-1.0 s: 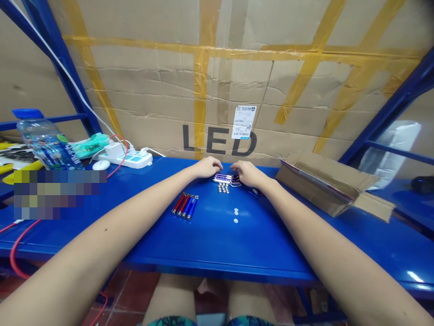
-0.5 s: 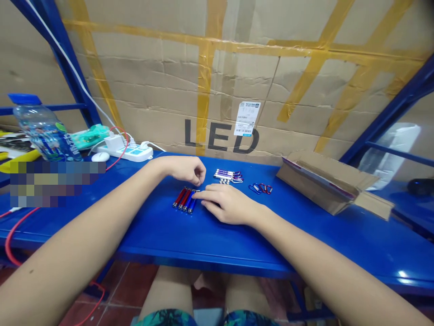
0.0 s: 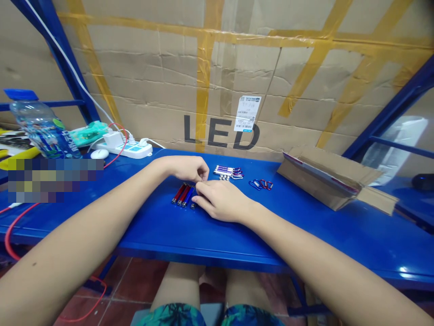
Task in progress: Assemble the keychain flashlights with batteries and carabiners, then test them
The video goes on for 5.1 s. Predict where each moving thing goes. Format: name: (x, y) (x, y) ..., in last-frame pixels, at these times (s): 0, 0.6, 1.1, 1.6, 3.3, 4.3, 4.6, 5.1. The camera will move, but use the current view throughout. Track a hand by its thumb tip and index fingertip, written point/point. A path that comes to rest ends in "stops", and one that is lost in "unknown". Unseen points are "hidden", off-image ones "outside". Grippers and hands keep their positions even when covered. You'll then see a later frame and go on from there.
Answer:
blue keychain flashlight: (194, 199) (241, 173) (246, 174) (243, 177) (240, 181) stops
left hand: (199, 182)/(203, 187) (215, 177)/(217, 179) (224, 183)/(228, 188) (222, 182)/(225, 187) (223, 186)/(224, 190) (229, 186)/(229, 190) (227, 187)/(229, 192) (236, 174)/(239, 177)
right hand: (194, 199)/(198, 198) (239, 182)/(241, 176) (246, 178)/(244, 176) (243, 182)/(239, 179) (239, 187)/(233, 186) stops

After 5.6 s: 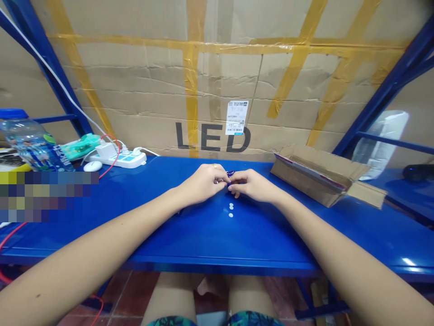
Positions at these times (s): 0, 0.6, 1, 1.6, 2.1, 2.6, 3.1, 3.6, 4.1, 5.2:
blue keychain flashlight: (231, 182) (205, 164) (206, 164) (219, 169) (220, 174) (221, 173) (220, 175) (222, 177) (220, 176) (217, 169)
silver flashlight end cap: hidden (199, 188) (208, 181) (224, 168) (224, 173) (225, 172) (226, 174) (225, 177) (225, 177) (221, 169)
left hand: (226, 182)/(231, 184) (207, 156)/(208, 155) (208, 158)/(211, 156) (222, 171)/(221, 169) (221, 172)/(219, 175) (223, 173)/(222, 174) (224, 172)/(218, 182) (225, 175)/(220, 186) (225, 179)/(223, 182) (219, 169)/(217, 170)
right hand: (229, 189)/(227, 189) (209, 181)/(206, 182) (206, 187)/(206, 192) (226, 168)/(225, 171) (229, 174)/(229, 183) (229, 173)/(231, 182) (233, 173)/(225, 181) (231, 177)/(231, 186) (229, 178)/(236, 186) (249, 189)/(248, 189)

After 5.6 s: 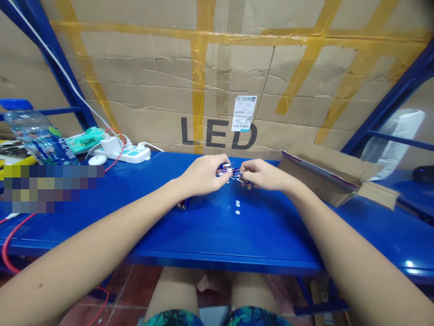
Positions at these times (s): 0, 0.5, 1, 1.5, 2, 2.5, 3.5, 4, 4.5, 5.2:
small metal carabiner: (240, 175) (237, 173) (234, 171) (236, 171) (235, 167) (232, 168) hidden hidden hidden hidden
left hand: (230, 173)/(229, 170) (231, 172)/(231, 176) (222, 170)/(225, 175) (226, 174)/(229, 177) (230, 170)/(228, 165) (226, 171)/(228, 170) (210, 133)/(232, 149) (205, 134)/(231, 152) stops
right hand: (242, 180)/(243, 182) (235, 173)/(235, 176) (235, 173)/(235, 178) (237, 170)/(235, 179) (237, 165)/(241, 176) (236, 172)/(234, 178) (232, 169)/(236, 177) (232, 171)/(236, 179) (233, 175)/(234, 181) (236, 174)/(236, 181)

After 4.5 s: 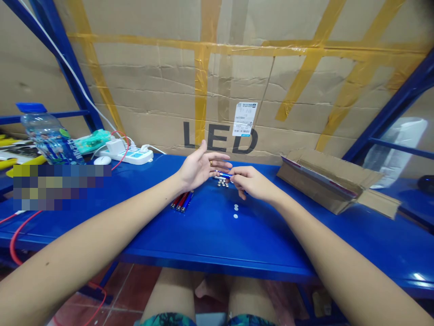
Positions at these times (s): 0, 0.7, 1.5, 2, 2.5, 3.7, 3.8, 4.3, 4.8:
blue keychain flashlight: (186, 202) (186, 202) (186, 202) (186, 202) (186, 202) (186, 202) (186, 202) (186, 202) (211, 190)
left hand: (206, 138)/(231, 159) (206, 138)/(231, 158) (206, 139)/(231, 159) (207, 139)/(231, 159) (224, 154)/(230, 165) (219, 167)/(224, 170) (219, 165)/(223, 168) (202, 171)/(205, 172) (192, 190)/(198, 193)
right hand: (231, 179)/(233, 184) (234, 178)/(235, 184) (234, 175)/(234, 183) (233, 173)/(234, 182) (231, 170)/(235, 180) (242, 171)/(228, 172) (243, 172)/(228, 170) (205, 196)/(195, 199) (188, 207)/(192, 210)

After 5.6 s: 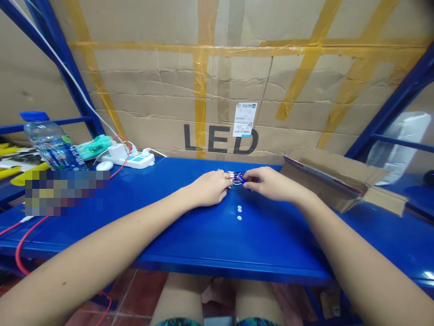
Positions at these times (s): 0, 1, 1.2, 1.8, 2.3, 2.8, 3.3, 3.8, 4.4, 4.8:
blue keychain flashlight: (240, 178) (239, 183) (239, 183) (239, 185) (240, 185) (239, 185) (238, 186) (240, 184) (238, 185) (226, 175)
left hand: (226, 189)/(231, 191) (221, 191)/(219, 192) (229, 184)/(228, 186) (236, 186)/(238, 190) (225, 191)/(227, 194) (229, 186)/(228, 188) (235, 185)/(237, 188) (228, 193)/(229, 199) (235, 185)/(239, 186) (229, 175)/(227, 176)
right hand: (245, 184)/(244, 188) (240, 190)/(235, 190) (239, 190)/(235, 189) (238, 191)/(236, 191) (240, 191)/(235, 190) (239, 191)/(235, 191) (240, 191)/(236, 190) (242, 192)/(239, 192) (239, 191)/(238, 191) (225, 182)/(224, 186)

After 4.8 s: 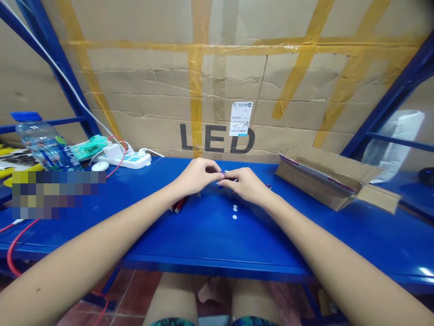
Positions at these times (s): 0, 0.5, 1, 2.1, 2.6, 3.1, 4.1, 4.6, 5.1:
blue keychain flashlight: (221, 175) (202, 161) (222, 171) (222, 176) (219, 175) (223, 176) stops
silver flashlight end cap: (199, 195) (213, 183) (228, 170) (227, 175) stops
left hand: (223, 175)/(222, 175) (205, 154)/(212, 148) (226, 174)/(226, 169) (226, 181)/(226, 183) (228, 176)/(227, 178) (228, 180)/(225, 183) (229, 179)/(227, 181) (227, 178)/(228, 181) (226, 181)/(227, 185)
right hand: (220, 182)/(219, 186) (200, 196)/(200, 199) (231, 169)/(231, 171) (231, 182)/(234, 190) (231, 178)/(236, 186) (231, 182)/(236, 190) (233, 180)/(238, 188) (230, 179)/(235, 187) (230, 182)/(235, 189)

